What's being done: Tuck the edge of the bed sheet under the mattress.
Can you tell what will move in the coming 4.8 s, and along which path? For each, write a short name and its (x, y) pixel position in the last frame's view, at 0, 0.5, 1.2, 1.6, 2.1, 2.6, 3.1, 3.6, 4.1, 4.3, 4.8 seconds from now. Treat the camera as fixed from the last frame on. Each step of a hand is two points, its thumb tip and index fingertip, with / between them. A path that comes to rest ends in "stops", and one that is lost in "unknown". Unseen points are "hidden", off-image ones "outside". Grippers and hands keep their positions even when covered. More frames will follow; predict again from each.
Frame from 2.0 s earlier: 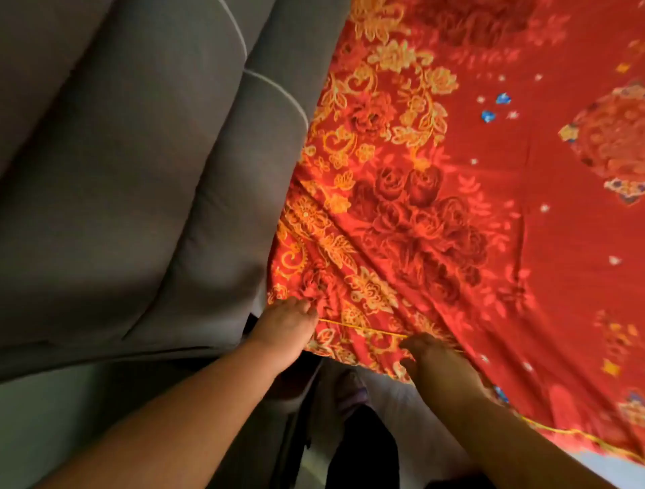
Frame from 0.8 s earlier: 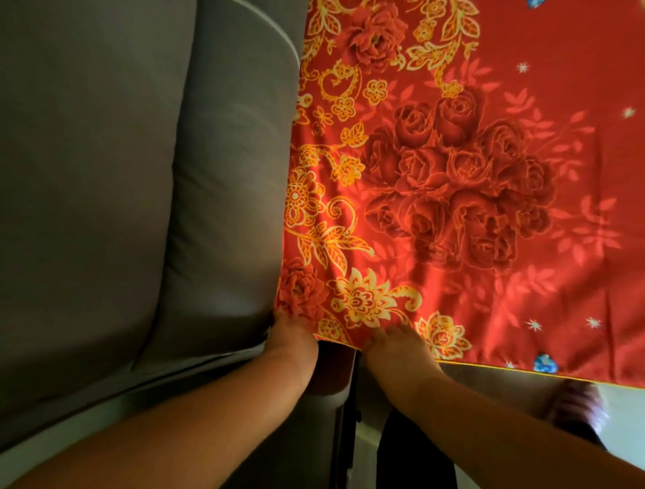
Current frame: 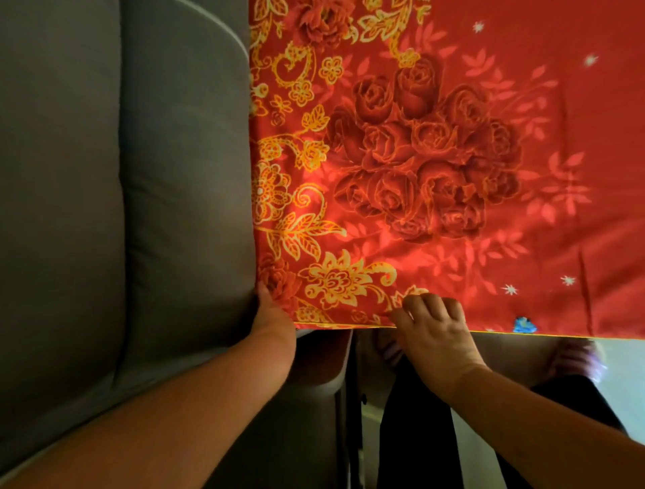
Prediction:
red floral bed sheet: (443, 166) (467, 166) outside stops
left hand: (307, 287)/(307, 273) (324, 326)/(316, 337) (421, 317)/(433, 288) (617, 329)/(629, 296) outside unknown
right hand: (418, 355)/(405, 319) (457, 351)/(454, 338) (550, 339)/(549, 317) outside outside unknown

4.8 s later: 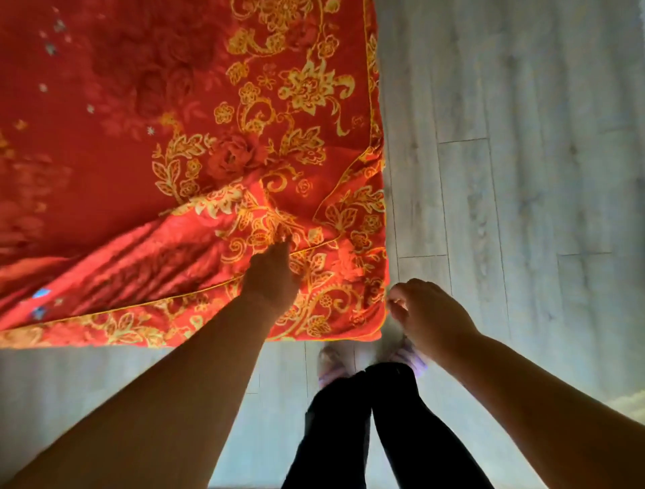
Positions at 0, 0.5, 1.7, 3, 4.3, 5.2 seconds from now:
red floral bed sheet: (192, 171) (181, 221) (176, 240) (165, 214) (204, 107) (239, 51)
left hand: (301, 274)/(287, 236) (301, 328)/(298, 318) (301, 356)/(306, 342) (291, 321)/(291, 303) (374, 177)/(349, 167) (376, 151)/(367, 156)
right hand: (387, 298)/(386, 298) (368, 316)/(375, 307) (406, 302)/(405, 312) (382, 216)/(389, 203) (392, 76)/(390, 80) outside/(363, 10)

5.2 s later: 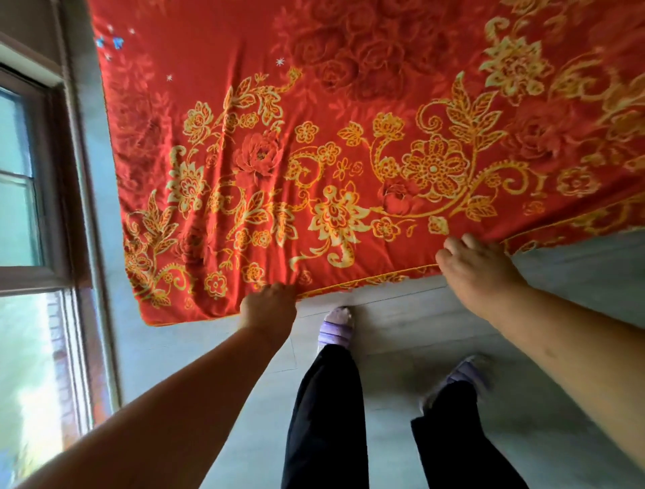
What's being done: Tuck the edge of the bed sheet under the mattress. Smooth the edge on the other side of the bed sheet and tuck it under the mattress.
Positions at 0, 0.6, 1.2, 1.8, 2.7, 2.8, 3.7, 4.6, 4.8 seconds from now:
red floral bed sheet: (348, 136) (355, 142) (286, 153) (245, 166) (308, 113) (425, 50) stops
left hand: (287, 299)/(289, 290) (322, 299)/(322, 283) (156, 322)/(152, 327) (158, 328)/(161, 330) (244, 296)/(233, 258) (247, 283)/(244, 264) outside outside outside
right hand: (461, 264)/(446, 261) (485, 265)/(476, 259) (313, 297)/(303, 287) (267, 304)/(263, 289) (374, 272)/(375, 265) (378, 262)/(378, 260) outside outside outside

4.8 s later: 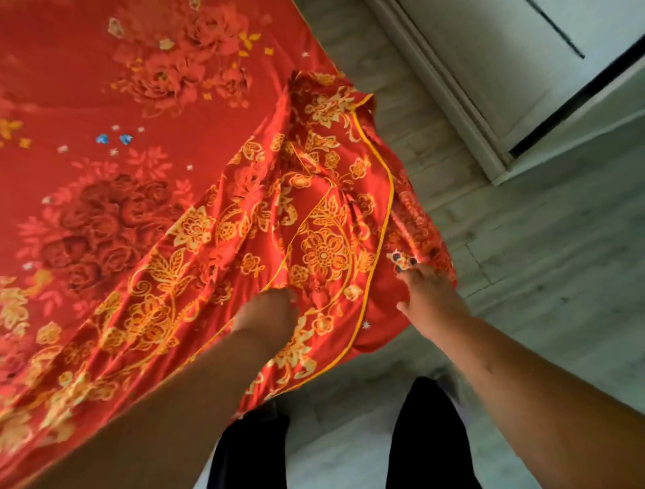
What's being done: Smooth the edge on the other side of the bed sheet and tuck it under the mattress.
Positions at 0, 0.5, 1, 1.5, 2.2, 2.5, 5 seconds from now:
red floral bed sheet: (192, 202) (237, 235) (266, 235) (297, 257) (300, 243) (292, 239) (106, 333)
left hand: (296, 305)/(296, 297) (368, 303)/(354, 290) (369, 305)/(355, 301) (427, 366)/(415, 357) (409, 341)/(388, 332) (389, 300)/(373, 285) (131, 462)/(148, 460)
right hand: (399, 302)/(401, 272) (411, 257)/(387, 236) (399, 248)/(393, 256) (440, 265)/(417, 252) (470, 273)/(460, 265) (441, 262)/(425, 263) (254, 404)/(249, 396)

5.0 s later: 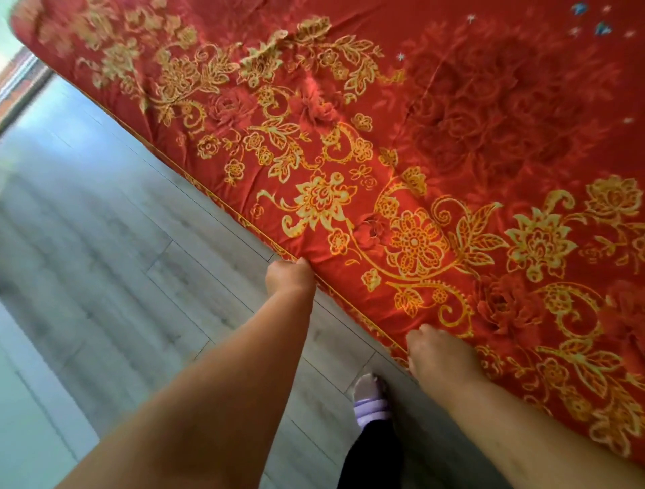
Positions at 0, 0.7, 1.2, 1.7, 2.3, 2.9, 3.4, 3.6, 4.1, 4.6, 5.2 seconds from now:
red floral bed sheet: (403, 166) (398, 147) (457, 174) (619, 238) outside (591, 374) (619, 418) (608, 405) (573, 386) (555, 324) (557, 323)
left hand: (301, 257)/(308, 271) (271, 241)/(272, 252) (338, 269)/(322, 235) (556, 395)/(548, 355) outside outside outside outside outside (539, 476)/(543, 463) (547, 474)/(549, 477)
right hand: (408, 352)/(407, 339) (389, 337)/(390, 321) (471, 377)/(499, 331) outside outside outside outside outside outside outside/(640, 437) outside

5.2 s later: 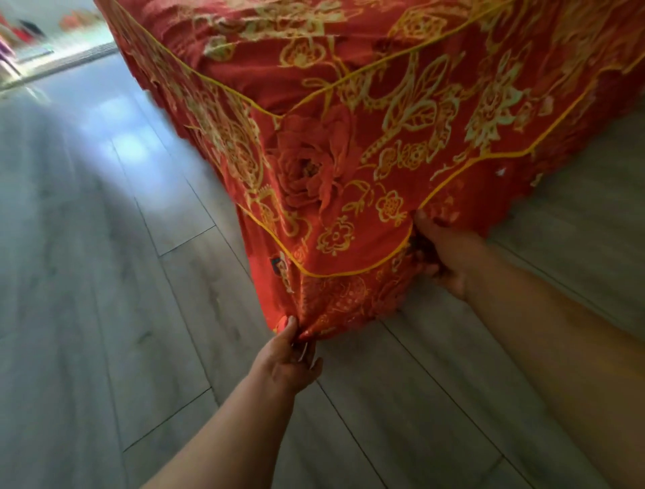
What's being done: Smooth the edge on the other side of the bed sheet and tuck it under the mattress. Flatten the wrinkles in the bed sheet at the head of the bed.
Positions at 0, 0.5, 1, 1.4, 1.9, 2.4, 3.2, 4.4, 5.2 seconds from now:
red floral bed sheet: (343, 126) (357, 108) (365, 59) (397, 3) (364, 4) outside (363, 128) stops
left hand: (302, 311)/(304, 320) (281, 314)/(273, 331) (243, 206)/(247, 212) (238, 40)/(245, 26) (327, 67)/(302, 61) outside outside outside outside
right hand: (415, 207)/(412, 220) (452, 230)/(432, 243) (464, 235)/(466, 235) (375, 59)/(371, 42) (375, 25)/(399, 43) outside unknown

